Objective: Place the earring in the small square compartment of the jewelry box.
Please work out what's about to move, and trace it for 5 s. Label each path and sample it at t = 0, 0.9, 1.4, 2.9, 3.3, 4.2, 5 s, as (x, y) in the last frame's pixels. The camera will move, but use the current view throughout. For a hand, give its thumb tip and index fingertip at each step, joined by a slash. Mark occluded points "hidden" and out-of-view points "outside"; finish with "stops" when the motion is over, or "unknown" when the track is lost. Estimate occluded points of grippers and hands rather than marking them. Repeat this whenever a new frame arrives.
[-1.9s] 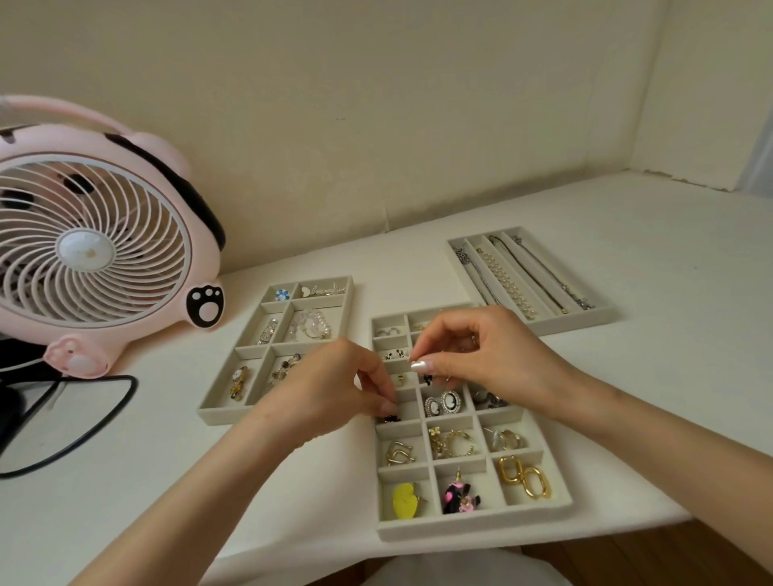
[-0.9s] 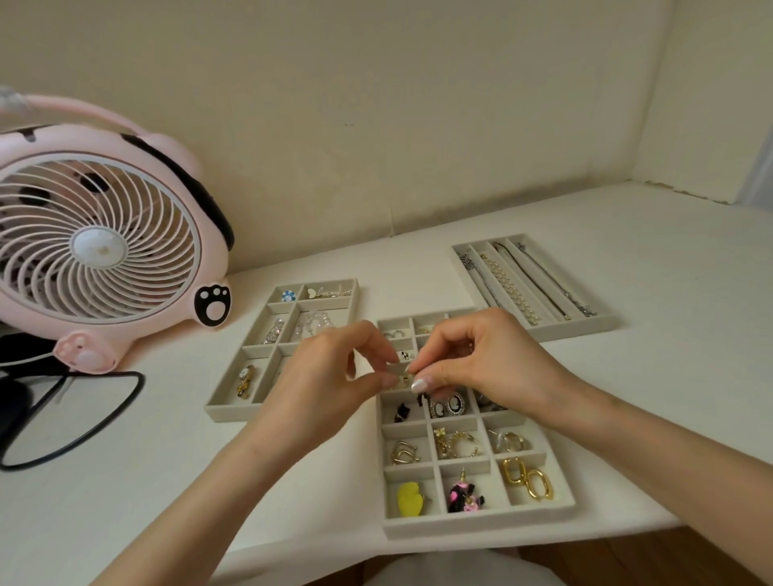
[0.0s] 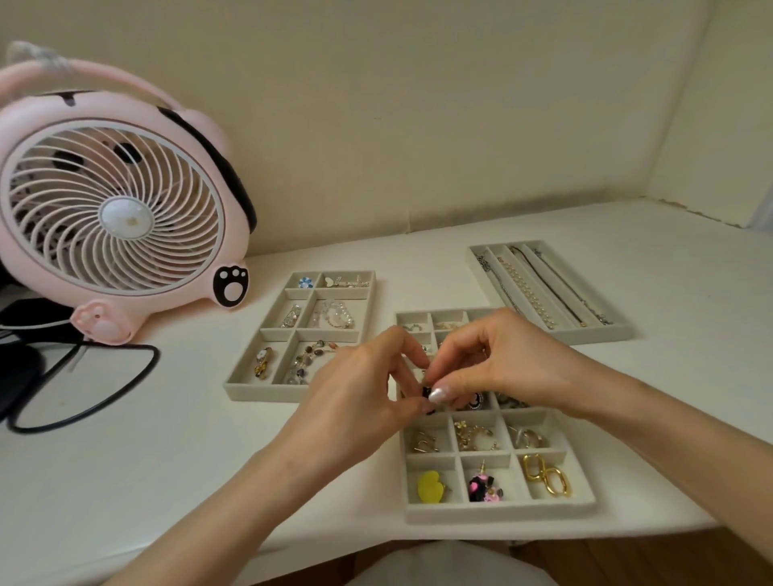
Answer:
black cat-shaped earring: (428, 394) (456, 400) (429, 415) (434, 403) (432, 401) (427, 403) hidden
left hand: (437, 399)/(430, 368) (435, 382)/(417, 360) (408, 342)/(394, 343) (367, 375)/(406, 370) (363, 387)/(423, 395) (372, 394)/(409, 396) (365, 387)/(401, 392)
right hand: (428, 395)/(423, 384) (462, 398)/(452, 389) (425, 412)/(420, 403) (417, 392)/(424, 389) (429, 383)/(414, 386) (418, 392)/(412, 390) (405, 384)/(404, 388)

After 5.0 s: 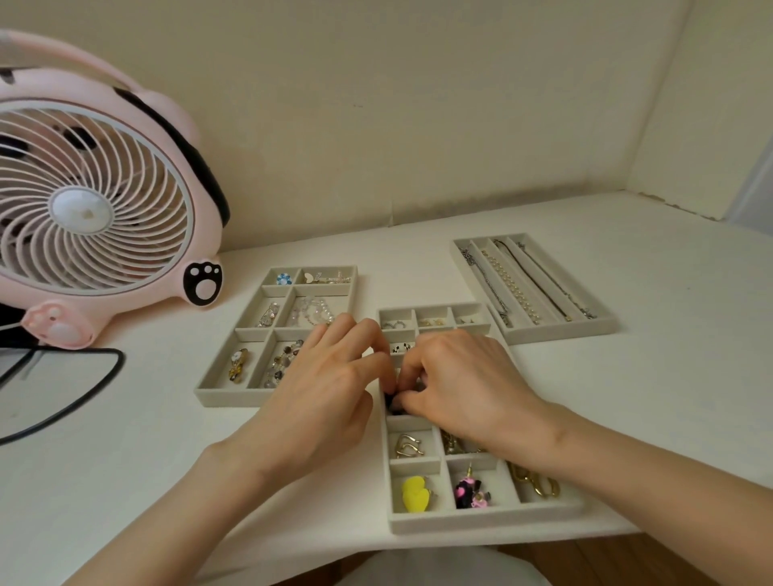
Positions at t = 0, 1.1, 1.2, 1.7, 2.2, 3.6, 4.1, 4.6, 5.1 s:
left hand: (347, 391)/(385, 394) (343, 390)/(388, 392) (340, 388)/(389, 391) (347, 391)/(395, 398) (356, 393)/(406, 409) (346, 386)/(389, 389) (354, 395)/(407, 405) (346, 361)/(384, 364) (347, 368)/(379, 372)
right hand: (389, 385)/(388, 389) (404, 378)/(416, 393) (406, 374)/(420, 390) (415, 373)/(386, 382) (427, 378)/(400, 391) (431, 376)/(400, 394) (428, 375)/(395, 391) (391, 394)/(400, 387) (395, 379)/(397, 383)

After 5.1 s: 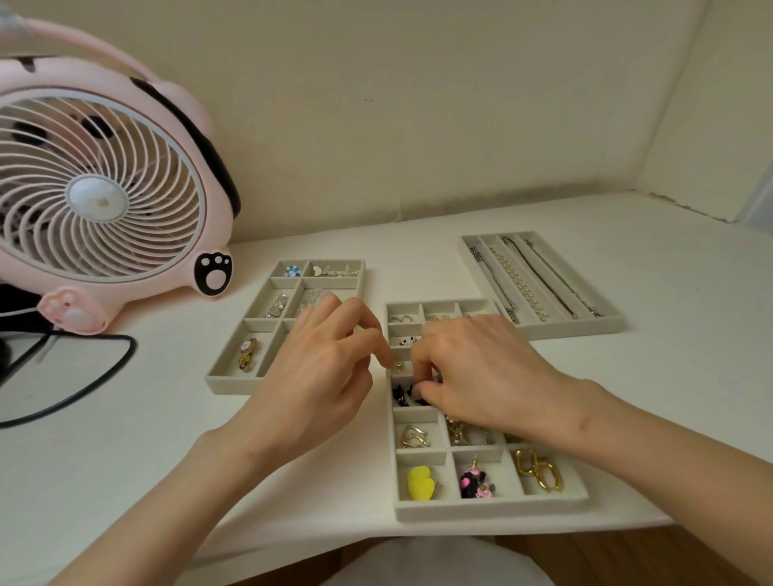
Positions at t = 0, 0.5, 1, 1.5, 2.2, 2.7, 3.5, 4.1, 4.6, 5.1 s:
silver snake earring: hidden (500, 393) (500, 393) (500, 393) (500, 393) (497, 393) (503, 355) (478, 340) (494, 357) (509, 373)
silver snake earring: hidden (513, 395) (513, 395) (513, 395) (513, 395) (513, 395) (513, 395) (513, 395) (506, 396) (546, 353)
left hand: (355, 359)/(387, 363) (434, 368)/(433, 359) (468, 367)/(457, 352) (456, 366)/(461, 362) (469, 344)/(472, 341) (477, 340)/(485, 340) (517, 357)/(513, 331) (483, 340)/(488, 330) (473, 337)/(480, 322) (512, 359)/(517, 356)
right hand: (402, 371)/(404, 375) (449, 380)/(461, 373) (463, 367)/(463, 364) (482, 376)/(484, 377) (506, 374)/(502, 371) (483, 373)/(467, 371) (495, 355)/(495, 351) (500, 372)/(505, 364) (495, 372)/(492, 373) (535, 334)/(554, 339)

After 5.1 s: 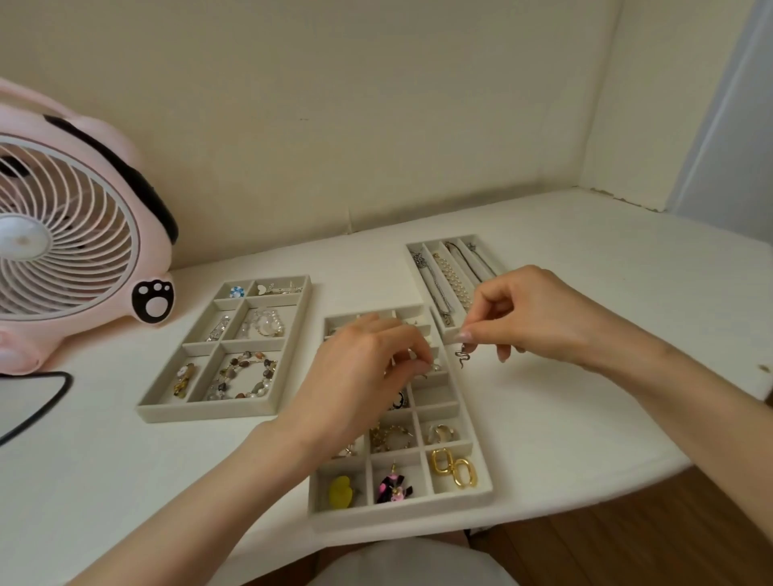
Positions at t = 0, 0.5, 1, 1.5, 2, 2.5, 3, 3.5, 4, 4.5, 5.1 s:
silver snake earring: (429, 377) (445, 391) (442, 392) (440, 388) (437, 396) (437, 395) (444, 392) (435, 398) stops
silver snake earring: (463, 354) (482, 358) (481, 362) (474, 361) (473, 361) (469, 362) (469, 368) (467, 369) (468, 369) (469, 368) (458, 367)
left hand: (429, 363)/(434, 360) (454, 378)/(457, 370) (440, 375)/(440, 373) (445, 372)/(442, 369) (449, 373)/(443, 369) (445, 377)/(440, 369) (447, 382)/(447, 376) (436, 381)/(440, 374) (425, 358)/(434, 361) (450, 375)/(454, 372) (417, 343)/(423, 335)
right hand: (451, 337)/(467, 340) (474, 341)/(491, 344) (472, 344)/(489, 349) (467, 342)/(484, 345) (465, 342)/(480, 345) (462, 345)/(477, 347) (460, 350)/(476, 352) (459, 352)/(474, 353) (459, 354)/(474, 353) (459, 354)/(471, 353) (447, 352)/(462, 352)

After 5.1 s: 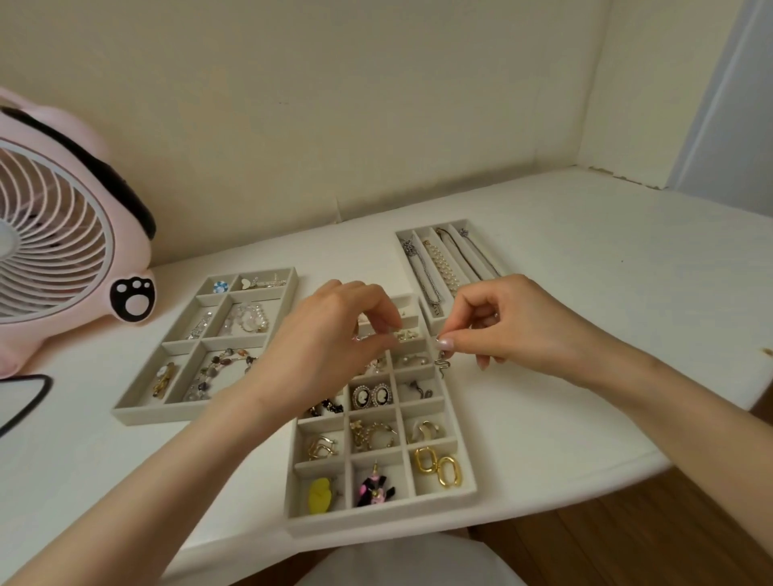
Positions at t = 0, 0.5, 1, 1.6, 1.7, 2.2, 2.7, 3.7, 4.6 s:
silver snake earring: (443, 361) (444, 356) (441, 360) (419, 357) (415, 349) (416, 361) (418, 390) stops
left hand: (402, 336)/(407, 328) (436, 373)/(438, 365) (422, 348)/(413, 342) (432, 372)/(412, 334) (434, 369)/(409, 327) (417, 365)/(405, 326) (422, 370)/(426, 323) (384, 333)/(383, 328) (415, 418)/(413, 406)
right hand: (433, 345)/(447, 345) (441, 338)/(453, 339) (435, 344)/(450, 343) (415, 344)/(420, 341) (413, 341)/(409, 332) (417, 365)/(412, 353) (420, 389)/(411, 386) (410, 381)/(416, 376) (407, 434)/(410, 416)

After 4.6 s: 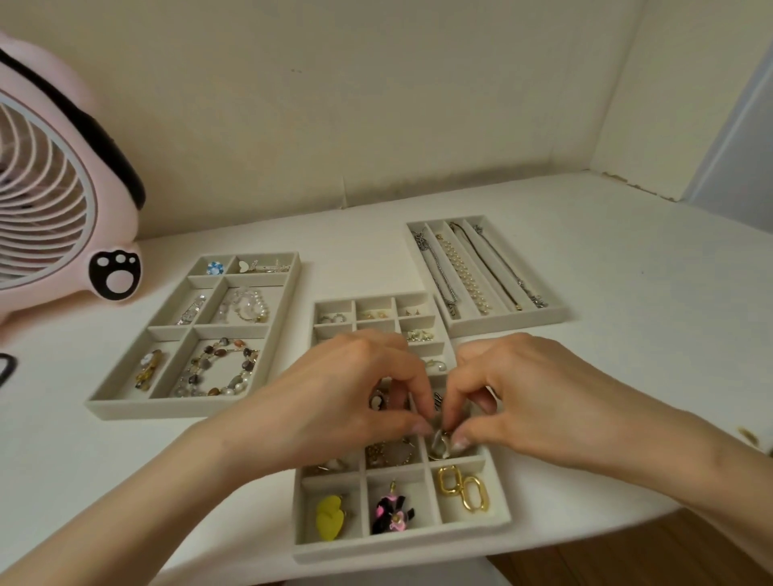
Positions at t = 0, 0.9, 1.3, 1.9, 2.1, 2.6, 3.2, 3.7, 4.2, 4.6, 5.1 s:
small pale hoop earring: (438, 443) (419, 416) (439, 437) (438, 445) stops
gold flower hoop earring: (376, 453) (376, 453) (376, 453) (376, 453) (376, 453) (376, 453) (378, 436) (409, 393) (423, 393) (413, 397) (419, 407)
left hand: (440, 433)/(439, 419) (441, 415)/(421, 403) (461, 432)/(443, 418) (462, 417)/(454, 399) (449, 401)/(445, 397) (379, 425)/(380, 412) (382, 435)/(383, 420) (380, 421)/(386, 419) (392, 454)/(383, 449) (376, 434)/(397, 442) (407, 457)/(383, 448)
right hand: (429, 449)/(431, 429) (427, 419)/(432, 403) (446, 426)/(453, 415) (467, 407)/(440, 421) (474, 407)/(433, 430) (451, 414)/(408, 430) (373, 442)/(380, 421) (408, 405)/(415, 399) (424, 402)/(420, 383) (421, 412)/(400, 388) (423, 420)/(405, 404)

